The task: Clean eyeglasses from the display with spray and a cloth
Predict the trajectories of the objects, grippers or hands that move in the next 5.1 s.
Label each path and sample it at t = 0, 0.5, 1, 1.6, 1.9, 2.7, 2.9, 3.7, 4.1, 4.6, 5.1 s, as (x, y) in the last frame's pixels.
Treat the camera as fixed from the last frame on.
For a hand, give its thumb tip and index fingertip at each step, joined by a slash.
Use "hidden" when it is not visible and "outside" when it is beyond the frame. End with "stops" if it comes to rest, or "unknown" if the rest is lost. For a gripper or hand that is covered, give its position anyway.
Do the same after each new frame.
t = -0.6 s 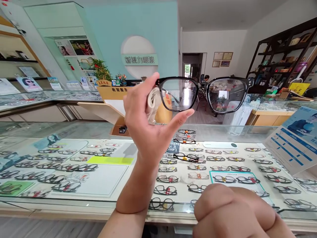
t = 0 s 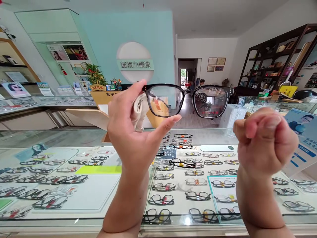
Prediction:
beige cleaning cloth: (139, 111) (149, 110) (151, 108) (151, 109) (153, 110) (158, 110) (159, 110) (161, 110) (160, 110) (160, 111) (163, 112)
left hand: (178, 115)/(148, 78) (185, 114)/(159, 82) (182, 113)/(160, 82) (178, 113)/(162, 86) (181, 113)/(162, 90) (187, 118)/(168, 90) (186, 118)/(168, 89) (183, 114)/(168, 95) (181, 112)/(167, 92) (183, 112)/(167, 93) (186, 114)/(170, 94)
right hand: (274, 113)/(249, 139) (209, 117)/(228, 86) (206, 116)/(222, 88) (204, 115)/(215, 88) (205, 116)/(216, 89) (205, 115)/(211, 93) (206, 114)/(212, 92) (208, 116)/(220, 84) (209, 115)/(216, 87) (205, 114)/(210, 95) (206, 115)/(210, 97)

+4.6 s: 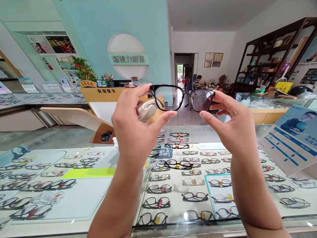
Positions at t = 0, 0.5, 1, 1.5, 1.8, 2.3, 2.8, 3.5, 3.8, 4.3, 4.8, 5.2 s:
black thick-framed eyeglasses: (185, 99) (188, 101) (188, 99) (190, 99) (192, 99) (191, 99) (192, 99) (194, 100) (193, 101) (188, 100) (191, 94) (207, 96)
beige cleaning cloth: (147, 110) (151, 111) (152, 111) (152, 109) (153, 110) (147, 109) (150, 110) (154, 111) (152, 112) (148, 113) (163, 126) (179, 138)
left hand: (177, 111)/(155, 87) (180, 114)/(160, 89) (182, 114)/(160, 88) (181, 114)/(160, 89) (181, 114)/(161, 90) (185, 118)/(153, 85) (184, 116)/(153, 82) (184, 115)/(159, 86) (185, 117)/(157, 88) (179, 114)/(153, 89) (167, 100)/(164, 94) (181, 101)/(190, 117)
right hand: (203, 113)/(209, 90) (204, 114)/(209, 93) (204, 115)/(213, 91) (219, 110)/(223, 89) (232, 101)/(230, 87) (228, 97)/(223, 89) (233, 95)/(228, 92) (234, 95)/(224, 93) (231, 95)/(222, 95) (226, 96)/(218, 99) (220, 99)/(212, 98) (194, 120)/(192, 114)

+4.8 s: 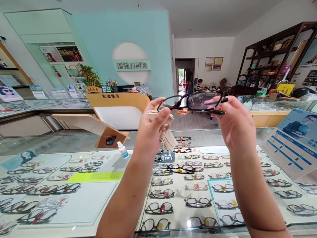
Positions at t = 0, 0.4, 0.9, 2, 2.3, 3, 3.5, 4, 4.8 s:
black thick-framed eyeglasses: (192, 103) (207, 106) (210, 105) (178, 157) (177, 158) (181, 160) stops
dark eyeglasses with red tag: (182, 149) (182, 149) (182, 149) (182, 149) (182, 149) (178, 146) (187, 142) (181, 146) (180, 149)
beige cleaning cloth: (166, 131) (181, 143) (174, 141) (158, 142) (159, 143) (162, 143) (164, 144) (166, 146) (168, 147)
left hand: (170, 108)/(166, 101) (183, 108)/(192, 122) (184, 112)/(185, 122) (162, 139)/(160, 143) (164, 139)/(161, 144) (161, 143)/(161, 145) (167, 143)/(166, 147) (175, 142)/(171, 152) (178, 147)/(176, 149)
right hand: (219, 106)/(212, 104) (195, 125)/(194, 120) (200, 120)/(202, 120) (184, 159)/(185, 160) (182, 158)/(183, 160) (182, 147)/(181, 148) (186, 144)/(188, 141) (185, 147)/(184, 147) (181, 150)/(182, 148)

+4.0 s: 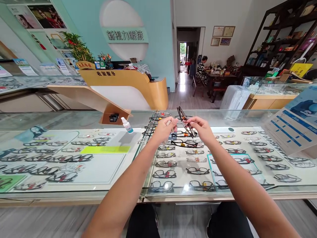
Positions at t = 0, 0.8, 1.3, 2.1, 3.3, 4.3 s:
dark eyeglasses with red tag: (185, 122) (183, 125) (184, 125) (191, 115) (208, 109) (208, 112)
beige cleaning cloth: (169, 123) (171, 124) (170, 124) (176, 128) (154, 134) (153, 135)
left hand: (179, 118)/(174, 127) (181, 123)/(179, 125) (178, 122)/(177, 123) (180, 123)/(181, 120) (157, 121)/(155, 117) (136, 120)/(127, 120)
right hand: (188, 122)/(187, 123) (185, 125)/(185, 125) (187, 126)/(188, 127) (197, 117)/(199, 120) (211, 109)/(210, 112) (212, 111)/(210, 112)

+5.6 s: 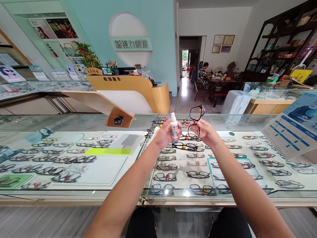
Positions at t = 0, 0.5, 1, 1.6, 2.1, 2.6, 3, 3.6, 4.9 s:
dark eyeglasses with red tag: (195, 122) (188, 128) (190, 125) (195, 122) (197, 120) (196, 121) (197, 120) (197, 121) (195, 122)
beige cleaning cloth: (155, 135) (155, 135) (155, 135) (155, 135) (155, 135) (155, 135) (158, 138) (157, 130) (183, 136)
small white spray bottle: (174, 127) (175, 130) (177, 129) (153, 115) (136, 125) (136, 125) (140, 126) stops
left hand: (173, 117)/(178, 127) (177, 120)/(176, 133) (181, 123)/(177, 134) (157, 114)/(157, 118) (143, 126)/(137, 124) (142, 124)/(130, 122) (157, 128)/(155, 127) (153, 124)/(152, 126) (181, 121)/(182, 124)
right hand: (197, 122)/(195, 123) (187, 129)/(190, 131) (192, 125)/(191, 128) (196, 121)/(195, 123) (200, 119)/(197, 121) (199, 119)/(197, 121) (200, 119)/(198, 121) (200, 119)/(198, 121) (198, 121)/(195, 122)

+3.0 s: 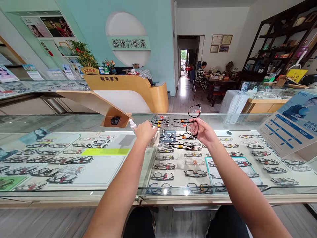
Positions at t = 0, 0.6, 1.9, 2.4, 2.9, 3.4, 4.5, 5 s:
beige cleaning cloth: (155, 138) (153, 129) (179, 135) (180, 136) (183, 133) (186, 138) stops
left hand: (155, 127)/(152, 127) (150, 124)/(149, 126) (177, 121)/(178, 123) (178, 122)/(179, 123) (182, 124)/(183, 128) (190, 131)/(184, 126) (194, 140)/(190, 131) (195, 139)/(190, 128)
right hand: (196, 119)/(194, 120) (196, 119)/(195, 121) (194, 120)/(191, 122) (194, 119)/(193, 122) (193, 119)/(195, 122) (193, 120)/(193, 123) (192, 120)/(189, 124) (190, 121)/(189, 125)

